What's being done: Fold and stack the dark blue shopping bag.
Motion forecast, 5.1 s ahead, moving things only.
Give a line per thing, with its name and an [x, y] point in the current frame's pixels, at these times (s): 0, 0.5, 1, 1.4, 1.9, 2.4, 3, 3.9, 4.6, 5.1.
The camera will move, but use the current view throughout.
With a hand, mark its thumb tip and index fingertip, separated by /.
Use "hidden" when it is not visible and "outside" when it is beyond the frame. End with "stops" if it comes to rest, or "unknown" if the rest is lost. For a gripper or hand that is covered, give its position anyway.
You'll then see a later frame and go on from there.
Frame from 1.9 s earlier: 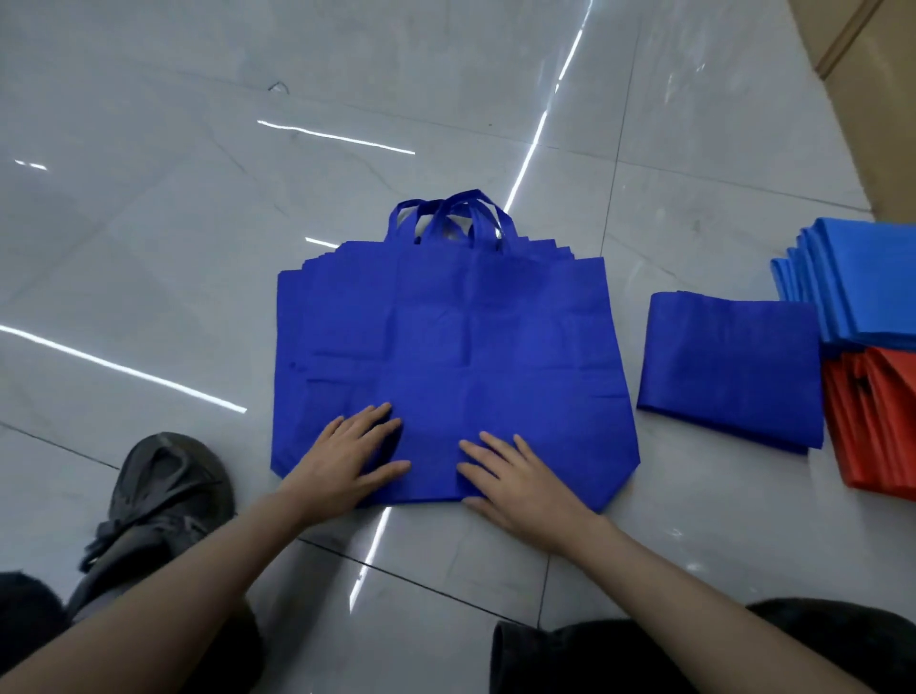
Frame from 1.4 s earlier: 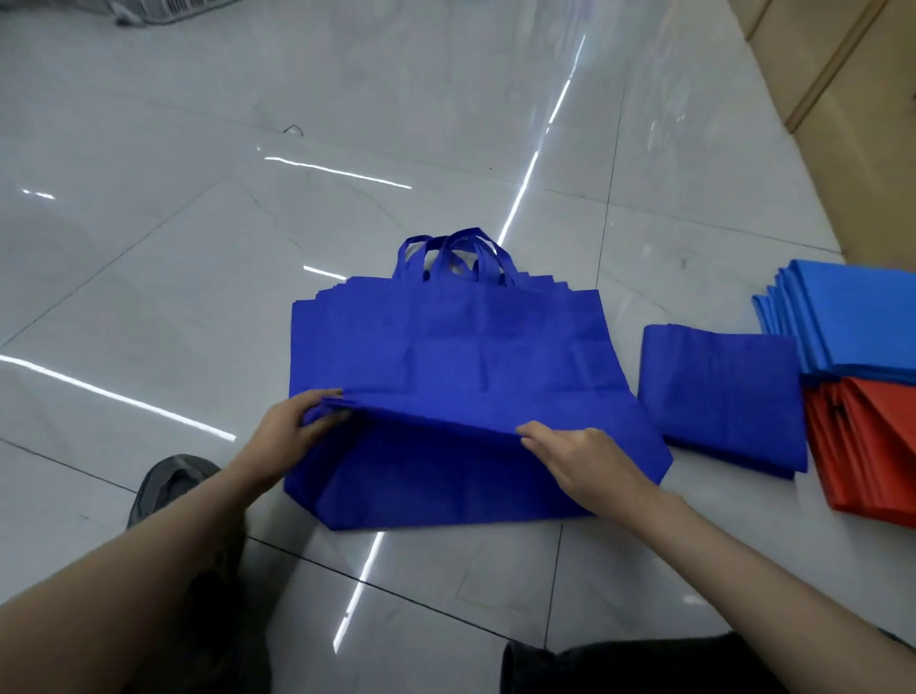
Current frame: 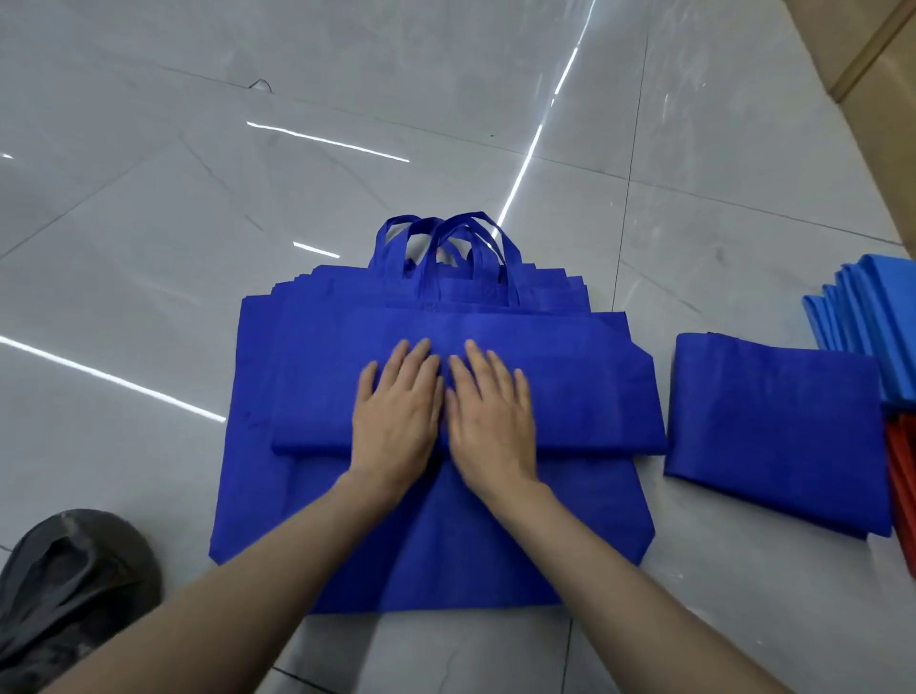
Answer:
dark blue shopping bag: [467, 381] [469, 383] [468, 453] [461, 489] [457, 494] [455, 490] [456, 506] [456, 521] [454, 487] [493, 395]
left hand: [435, 383]/[434, 363] [430, 400]/[416, 350] [402, 451]/[384, 420] [395, 437]/[364, 393] [382, 436]/[365, 412] [375, 439]/[363, 401] [371, 364]/[357, 414] [409, 436]/[377, 469] [356, 462]/[375, 436] [436, 419]/[401, 459]
right hand: [453, 389]/[457, 360] [545, 380]/[559, 340] [589, 429]/[612, 421] [511, 409]/[540, 376] [497, 343]/[508, 321] [539, 450]/[494, 430] [510, 570]/[485, 491] [537, 563]/[476, 500] [514, 519]/[496, 472] [542, 443]/[551, 484]

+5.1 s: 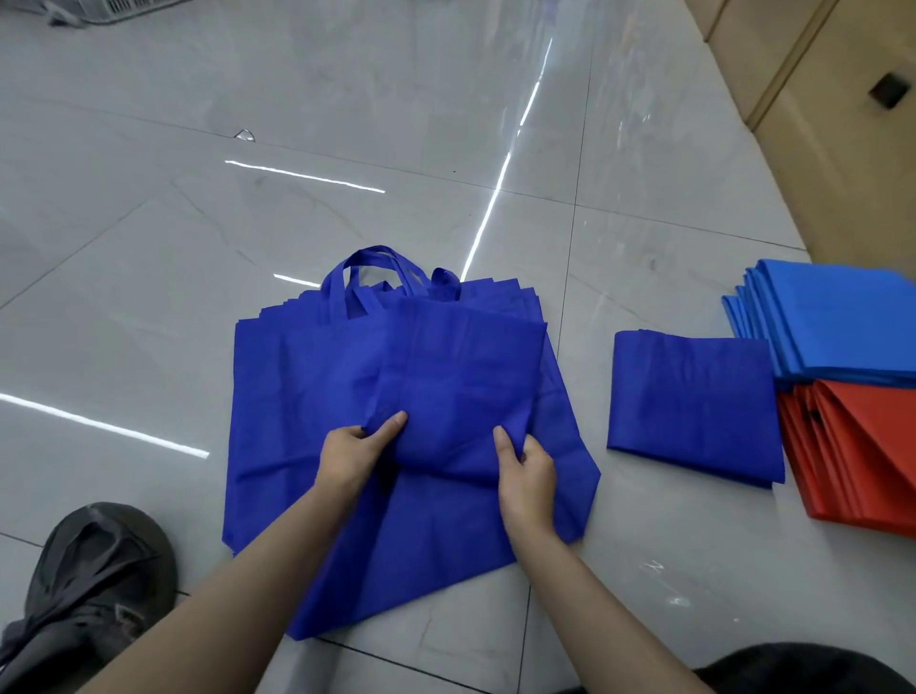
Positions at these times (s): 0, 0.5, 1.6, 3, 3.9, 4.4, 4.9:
dark blue shopping bag: [458, 389] [449, 402] [460, 423] [689, 391] [685, 401] [694, 399] [694, 399]
left hand: [410, 410]/[383, 446] [396, 416]/[372, 407] [413, 450]/[396, 405] [646, 416]/[611, 370] [636, 445]/[622, 393] [548, 442]/[536, 406] [408, 589]/[384, 512]
right hand: [500, 425]/[508, 458] [489, 435]/[512, 427] [446, 446]/[443, 415] [776, 417]/[803, 398] [685, 468]/[687, 417] [631, 450]/[622, 431] [453, 602]/[447, 552]

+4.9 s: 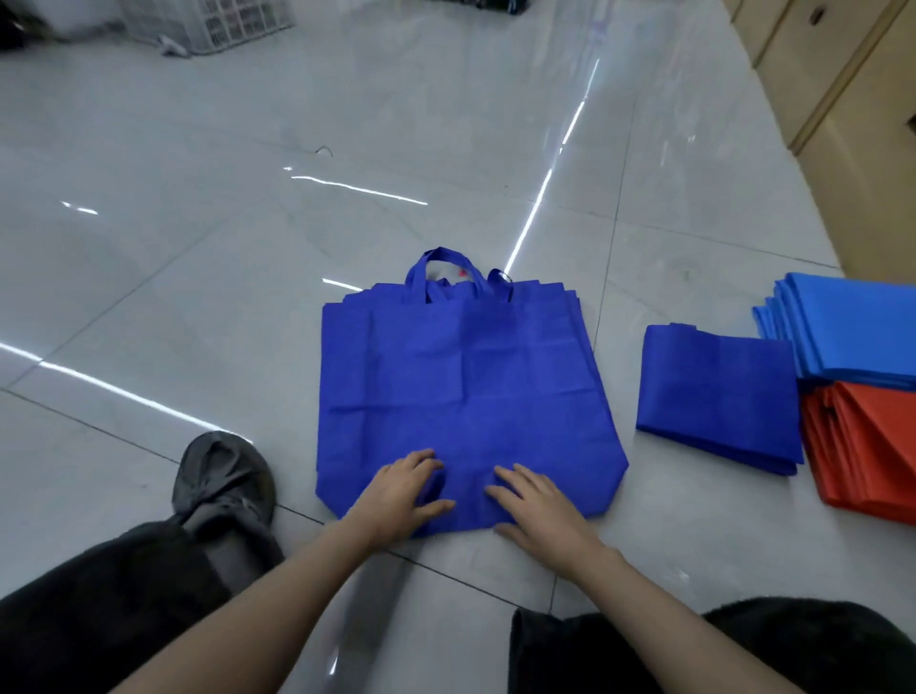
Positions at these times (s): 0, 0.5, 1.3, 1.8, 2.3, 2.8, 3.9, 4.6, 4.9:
dark blue shopping bag: [467, 412] [471, 390] [469, 369] [462, 379] [456, 396] [462, 406] [471, 458] [472, 451] [475, 451]
left hand: [469, 510]/[444, 462] [364, 466]/[369, 437] [332, 364]/[339, 369] [344, 375]/[332, 400] [336, 414]/[323, 388] [401, 411]/[383, 390] [397, 420]/[381, 420] [398, 427]/[390, 394] [394, 429]/[378, 407]
right hand: [499, 538]/[493, 502] [519, 454]/[521, 459] [605, 402]/[604, 390] [579, 378]/[588, 395] [545, 384]/[569, 359] [413, 410]/[416, 400] [482, 368]/[505, 348] [506, 448]/[482, 420] [495, 490]/[484, 460]

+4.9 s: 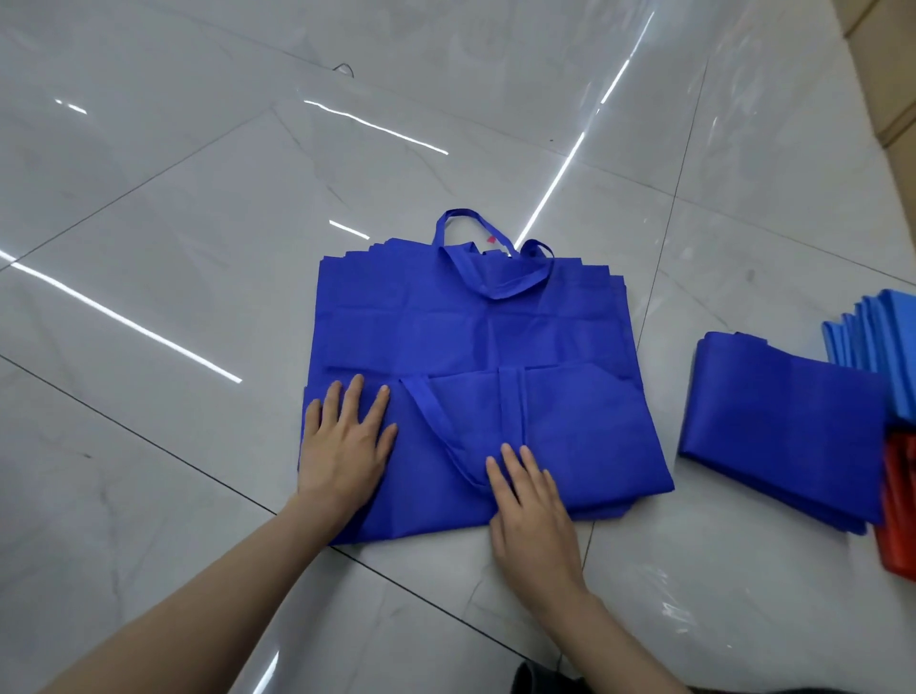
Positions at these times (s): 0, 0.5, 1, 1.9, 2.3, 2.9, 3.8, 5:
dark blue shopping bag: [484, 451] [472, 449] [457, 449] [505, 358] [499, 377] [494, 408] [500, 423] [814, 411]
left hand: [394, 421]/[376, 390] [430, 456]/[413, 426] [342, 440]/[395, 402] [458, 355]/[430, 390] [452, 357]/[415, 377] [449, 412]/[405, 415] [463, 431]/[437, 399] [744, 420]/[725, 382]
right hand: [507, 509]/[495, 467] [464, 546]/[460, 484] [522, 484]/[492, 436] [568, 405]/[570, 418] [555, 410]/[579, 397] [507, 446]/[522, 414] [528, 381]/[553, 353] [882, 452]/outside

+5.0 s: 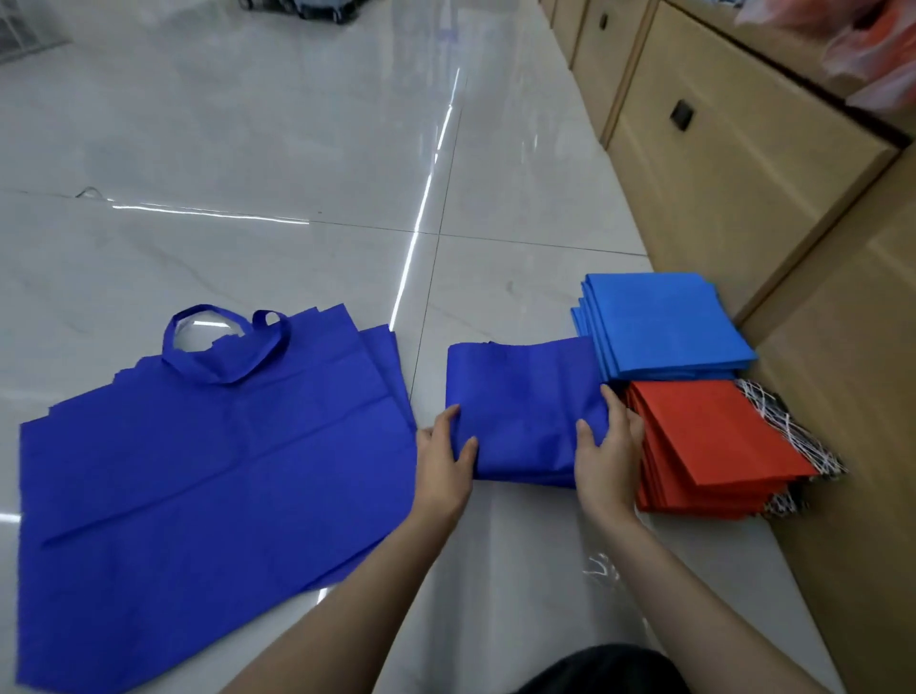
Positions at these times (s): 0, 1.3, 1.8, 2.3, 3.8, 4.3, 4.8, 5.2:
dark blue shopping bag: [215, 479] [215, 479] [215, 479] [215, 479] [214, 467] [203, 497] [220, 527] [215, 580]
left hand: [472, 434]/[457, 403] [491, 468]/[475, 398] [425, 504]/[413, 458] outside/[151, 618] outside [51, 548]/outside [146, 549]/[116, 498] [105, 620]/[105, 529]
right hand: [584, 421]/[607, 387] [561, 472]/[576, 415] [505, 483]/[499, 453] [307, 634]/[282, 584] [344, 440]/[355, 457] [337, 439]/[362, 483] [267, 426]/[291, 404] [303, 439]/[318, 423]

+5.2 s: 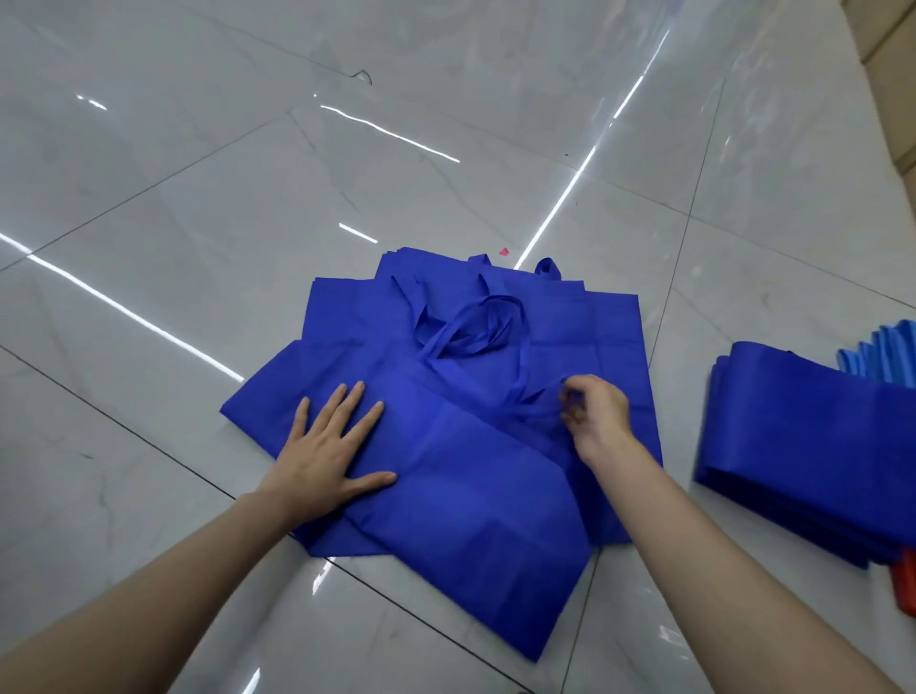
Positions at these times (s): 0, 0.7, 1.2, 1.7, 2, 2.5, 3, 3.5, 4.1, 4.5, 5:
dark blue shopping bag: [429, 472] [433, 488] [446, 494] [451, 507] [463, 515] [411, 512] [403, 510] [414, 502] [417, 500] [428, 508] [427, 512]
left hand: [394, 474]/[378, 392] [407, 477]/[384, 410] [404, 450]/[388, 429] [410, 415]/[389, 397] [397, 444]/[371, 423] [333, 488]/[312, 498] [316, 414]/[309, 395] [378, 516]/[406, 465] [318, 497]/[393, 458] [334, 513]/[385, 467] [318, 571]/[374, 507]
right hand: [561, 382]/[571, 371] [484, 444]/[477, 409] [514, 328]/[534, 300] [524, 368]/[536, 318] [435, 626]/[450, 560] [515, 638]/[484, 554] [503, 619]/[482, 545] [514, 569]/[483, 505] [468, 526]/[428, 456] [527, 546]/[465, 487] [501, 562]/[432, 501]

